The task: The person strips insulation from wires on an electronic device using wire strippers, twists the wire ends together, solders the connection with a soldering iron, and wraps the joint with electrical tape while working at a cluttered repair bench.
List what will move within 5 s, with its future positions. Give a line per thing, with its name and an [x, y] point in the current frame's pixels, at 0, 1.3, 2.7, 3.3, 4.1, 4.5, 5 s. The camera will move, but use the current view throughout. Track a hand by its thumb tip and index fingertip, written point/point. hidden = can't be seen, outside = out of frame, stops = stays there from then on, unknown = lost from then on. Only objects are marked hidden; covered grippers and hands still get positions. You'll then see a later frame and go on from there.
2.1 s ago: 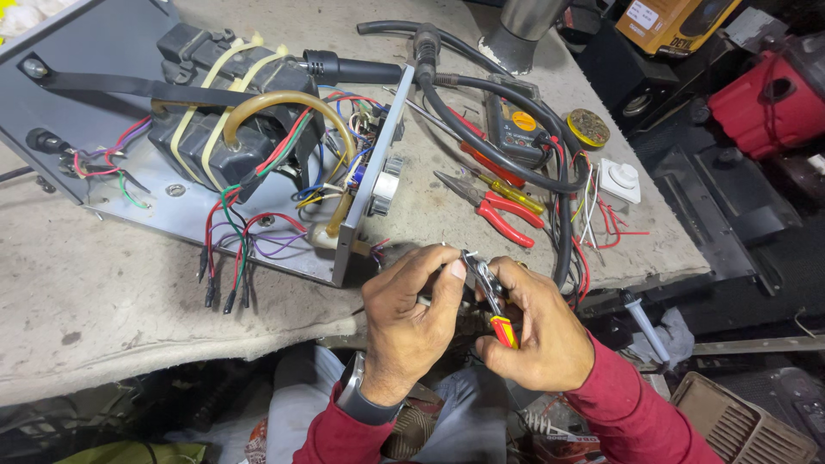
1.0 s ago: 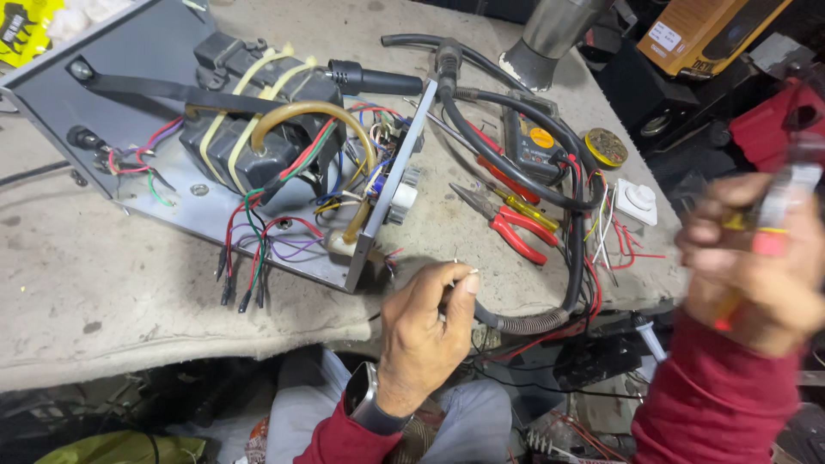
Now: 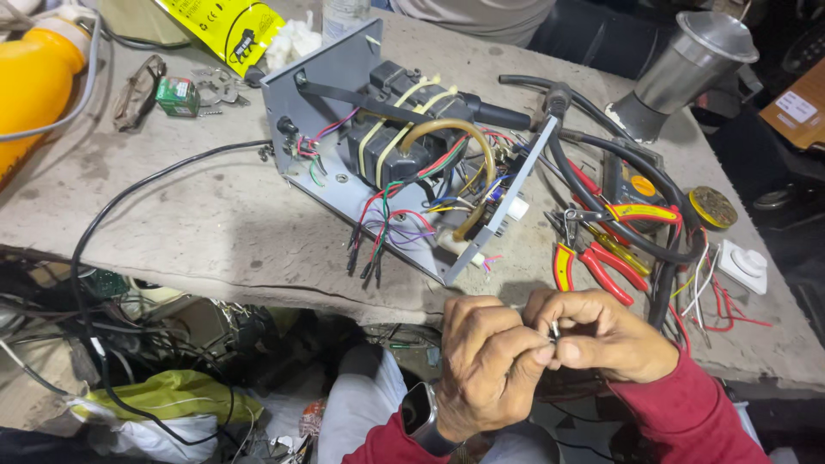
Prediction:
black hose cable with stripped wire ends: [557, 342] [518, 283] [501, 269] [506, 284] [504, 283] stops
left hand: [547, 347]/[540, 337] [465, 298]/[478, 274] [471, 244]/[474, 257] [462, 289]/[470, 266] [468, 273]/[467, 268] [466, 250]/[474, 268] [457, 289]/[461, 260]
right hand: [562, 340]/[541, 341] [492, 282]/[491, 284] [486, 235]/[483, 235] [481, 238]/[479, 234] stops

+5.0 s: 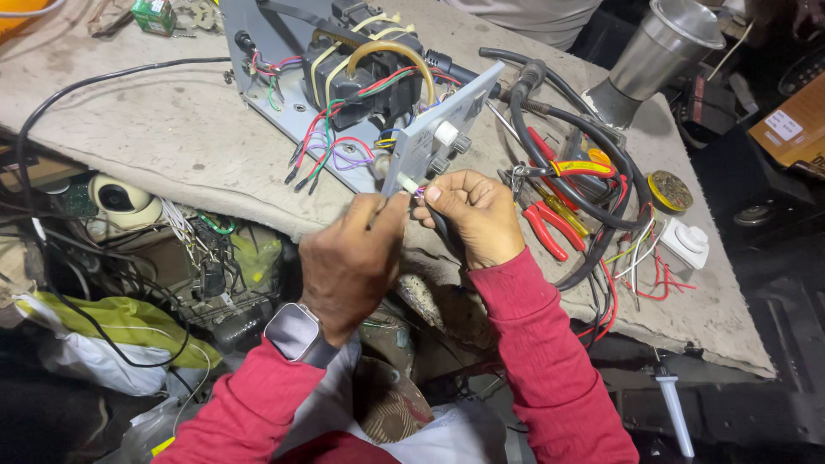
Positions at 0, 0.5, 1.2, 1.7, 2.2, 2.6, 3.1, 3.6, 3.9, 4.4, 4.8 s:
left hand: [396, 221]/[401, 192] [409, 218]/[409, 202] [413, 198]/[415, 218] [403, 223]/[412, 194] [411, 208]/[406, 216] [410, 199]/[416, 213] [403, 219]/[412, 190] [412, 199]/[410, 211] [410, 217]/[401, 212] [398, 220]/[405, 197] [412, 214]/[399, 223]

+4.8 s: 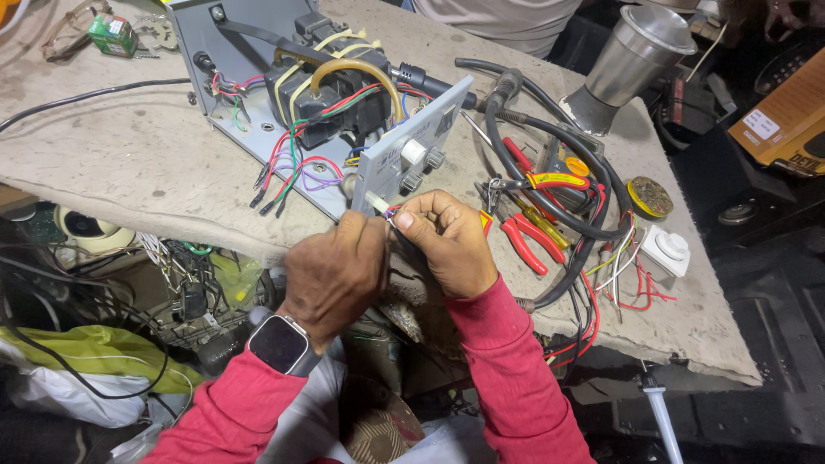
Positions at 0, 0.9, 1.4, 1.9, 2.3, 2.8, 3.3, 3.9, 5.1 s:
left hand: [386, 232]/[373, 241] [362, 246]/[367, 215] [384, 234]/[377, 232] [388, 234]/[378, 225] [375, 237]/[378, 216] [383, 235]/[379, 223] [390, 222]/[397, 239] [377, 237]/[378, 220] [379, 236]/[381, 219]

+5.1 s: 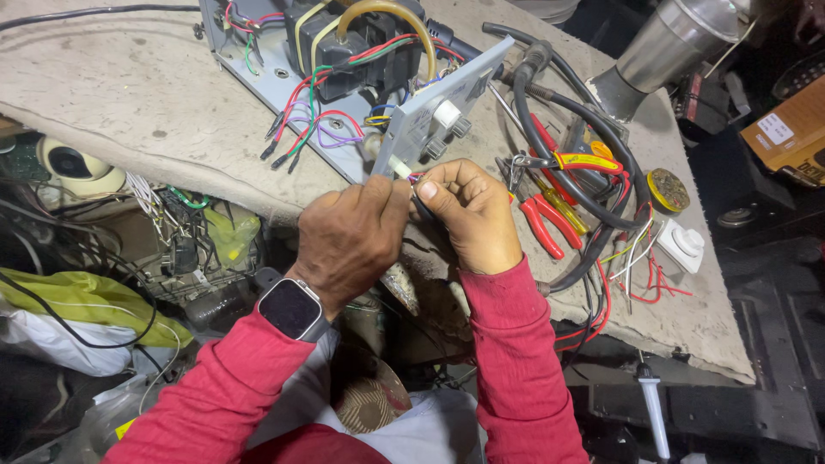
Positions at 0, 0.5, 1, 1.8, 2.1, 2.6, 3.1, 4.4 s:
black hose cable with stripped wire ends: [428, 215] [430, 220] [429, 219] [434, 236] [434, 234] [435, 238] [425, 239] [446, 239]
left hand: [395, 203]/[399, 185] [407, 189]/[401, 194] [398, 211]/[399, 198] [411, 203]/[403, 202] [400, 199]/[419, 201] [401, 198]/[418, 216] [406, 204]/[397, 206] [381, 234]/[375, 229]
right hand: [424, 185]/[424, 183] [426, 186]/[425, 184] [426, 188]/[426, 186] [438, 204]/[436, 206] [441, 210]/[438, 214] [439, 210]/[438, 214] [434, 209]/[433, 210] [639, 215]/[699, 196]

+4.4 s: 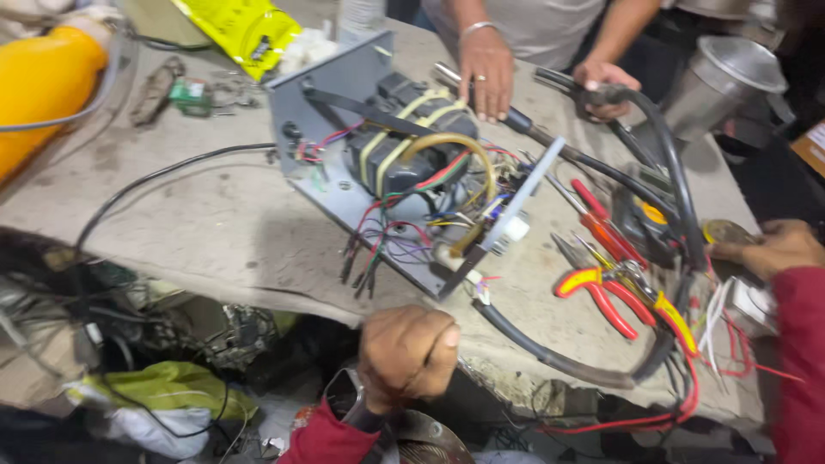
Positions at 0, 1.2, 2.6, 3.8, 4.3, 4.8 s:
round yellow flux tin: [728, 242] [553, 290] [529, 289] [553, 349] [552, 345] [544, 255]
small green box of solder wire: [192, 98] [234, 228] hidden hidden hidden [401, 366]
left hand: [449, 328]/[444, 326] [236, 184]/[207, 172] [455, 401]/[443, 391] [536, 321]/[533, 309] [532, 330]/[531, 321] [436, 332]/[424, 328]
right hand: [696, 255]/[759, 227] [536, 407]/[564, 351] [514, 327]/[559, 243] [520, 383]/[565, 299] [518, 380]/[572, 297] [547, 299]/[595, 255]

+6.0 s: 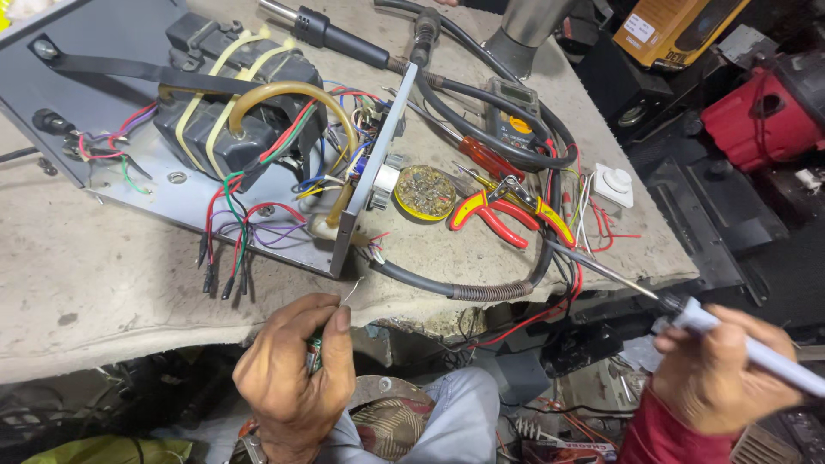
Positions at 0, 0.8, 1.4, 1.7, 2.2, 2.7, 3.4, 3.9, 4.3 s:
small green box of solder wire: [314, 356] [328, 343] hidden hidden hidden hidden hidden hidden hidden
light blue soldering iron: [735, 340] [636, 222] [581, 290] [571, 289] [573, 294] [561, 295] [555, 313] [552, 314] [545, 322]
left hand: [341, 306]/[325, 311] [350, 301]/[338, 300] [368, 289]/[354, 292] [371, 293]/[354, 293] [372, 293]/[355, 294] [376, 291]/[359, 291] [376, 288]/[360, 289] [376, 285]/[361, 286] [373, 292]/[365, 281]
right hand: [732, 338]/[717, 331] [619, 205]/[615, 210] [561, 283]/[559, 272] [549, 277]/[550, 271] [550, 284]/[554, 272] [538, 282]/[544, 270] [527, 300]/[542, 274] [523, 303]/[539, 278] [518, 312]/[531, 288]

